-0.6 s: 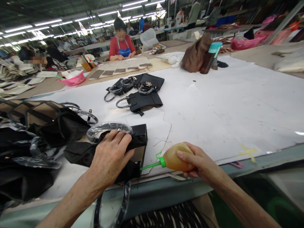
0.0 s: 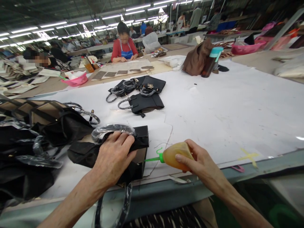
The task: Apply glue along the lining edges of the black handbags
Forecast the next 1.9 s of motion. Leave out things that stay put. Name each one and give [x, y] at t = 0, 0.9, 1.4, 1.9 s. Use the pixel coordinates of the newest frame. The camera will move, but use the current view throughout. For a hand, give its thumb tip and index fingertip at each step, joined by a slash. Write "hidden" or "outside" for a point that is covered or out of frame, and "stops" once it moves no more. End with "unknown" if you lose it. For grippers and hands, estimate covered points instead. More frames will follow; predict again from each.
amber glue bottle with green nozzle: [176, 156] [180, 163] [168, 146] [162, 146]
right hand: [175, 153]/[183, 155] [179, 158]/[184, 161] [165, 146]/[174, 146] [163, 149]/[162, 141]

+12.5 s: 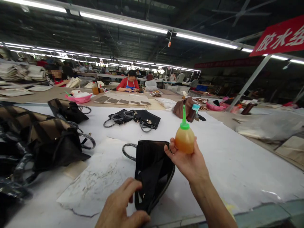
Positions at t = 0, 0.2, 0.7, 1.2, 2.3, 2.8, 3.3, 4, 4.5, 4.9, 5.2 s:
amber glue bottle with green nozzle: [185, 139] [183, 140] [183, 140] [183, 139] [182, 143] [184, 144] [201, 159] [180, 167] [169, 163] [165, 160] [164, 159]
black handbag with wrapped handles: [153, 172] [152, 173] [152, 175] [141, 172] [150, 170] [151, 171] [146, 173] [93, 210] [96, 204] stops
left hand: [143, 216]/[144, 196] [158, 189]/[158, 166] [155, 169]/[156, 167] [99, 179]/[103, 161] [147, 152]/[136, 147] [142, 150]/[143, 150] [145, 137]/[146, 141] [121, 163]/[122, 161] [123, 161]/[123, 163] stops
right hand: [192, 136]/[179, 135] [190, 135]/[179, 136] [190, 135]/[178, 136] [191, 136]/[181, 133] [190, 137]/[177, 136] [193, 138]/[179, 138] [209, 151]/[190, 148] [176, 172]/[181, 152] [168, 167]/[176, 149] [165, 163]/[171, 150] [163, 162]/[169, 150]

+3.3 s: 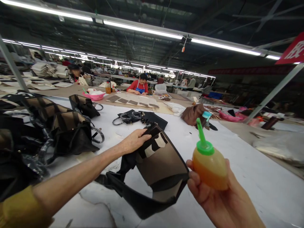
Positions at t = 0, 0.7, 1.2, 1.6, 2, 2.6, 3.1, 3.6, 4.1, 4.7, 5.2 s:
amber glue bottle with green nozzle: [209, 166] [185, 172] [174, 167] [171, 163] [169, 162] [168, 164] [168, 166] [167, 169] [166, 171] [167, 171] [166, 178]
black handbag with wrapped handles: [150, 172] [98, 198] [101, 194] [101, 193] [100, 194] [101, 193] [101, 194] [101, 193] [103, 190] stops
left hand: [152, 138]/[152, 142] [127, 159]/[127, 157] [129, 158]/[129, 160] [129, 158]/[129, 158] [129, 158]/[129, 158] [130, 158]/[130, 157] [128, 159]/[130, 156] [127, 161]/[129, 158] [127, 162]/[129, 159] [126, 164]/[129, 159] [126, 165]/[128, 159]
right hand: [219, 159]/[198, 153] [182, 175]/[188, 158] [173, 170]/[183, 154] [170, 166]/[177, 154] [168, 164]/[175, 153] [167, 166]/[174, 156] [167, 168]/[173, 158] [167, 172]/[172, 161] [165, 173]/[170, 163] [166, 174]/[171, 163] [166, 181]/[170, 171]

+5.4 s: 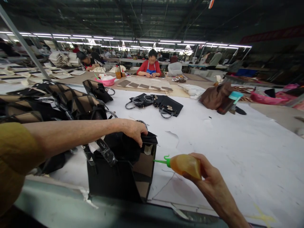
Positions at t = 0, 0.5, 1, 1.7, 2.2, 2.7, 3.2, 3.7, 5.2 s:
amber glue bottle with green nozzle: [185, 166] [182, 175] [181, 179] [178, 184] [186, 163] [186, 161] [185, 158] [182, 159] [183, 168]
black handbag with wrapped handles: [122, 166] [121, 167] [123, 168] [124, 171] [128, 156] [130, 163] [132, 167] [133, 167] [131, 174]
left hand: [141, 147]/[143, 141] [141, 149]/[143, 144] [142, 152]/[145, 145] [143, 157]/[143, 150] [143, 143]/[143, 138] [143, 149]/[143, 144] [146, 154]/[147, 149] [149, 154]/[149, 149] [147, 161]/[147, 157]
right hand: [184, 169]/[188, 159] [181, 179]/[185, 166] [179, 184]/[182, 172] [177, 188]/[180, 176] [186, 167]/[191, 158] unknown

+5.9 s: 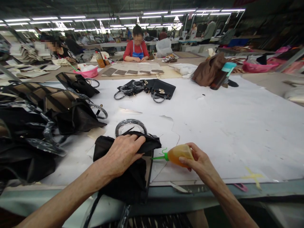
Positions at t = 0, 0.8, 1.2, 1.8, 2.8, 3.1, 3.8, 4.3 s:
amber glue bottle with green nozzle: [180, 155] [182, 169] [184, 176] [185, 184] [188, 195] [192, 204] [180, 169] [174, 148]
black handbag with wrapped handles: [124, 167] [124, 167] [124, 167] [124, 165] [124, 165] [124, 165] [123, 162] [122, 149]
left hand: [140, 151]/[140, 147] [141, 152]/[140, 147] [141, 151]/[140, 146] [141, 151]/[140, 145] [142, 150]/[140, 144] [142, 150]/[141, 144] [141, 142]/[139, 139] [139, 129]/[138, 128]
right hand: [179, 156]/[181, 150] [183, 170]/[184, 163] [185, 176]/[185, 167] [188, 185]/[186, 176] [188, 190]/[185, 189] [192, 201]/[190, 196] [179, 171]/[185, 161] [175, 151]/[177, 142]

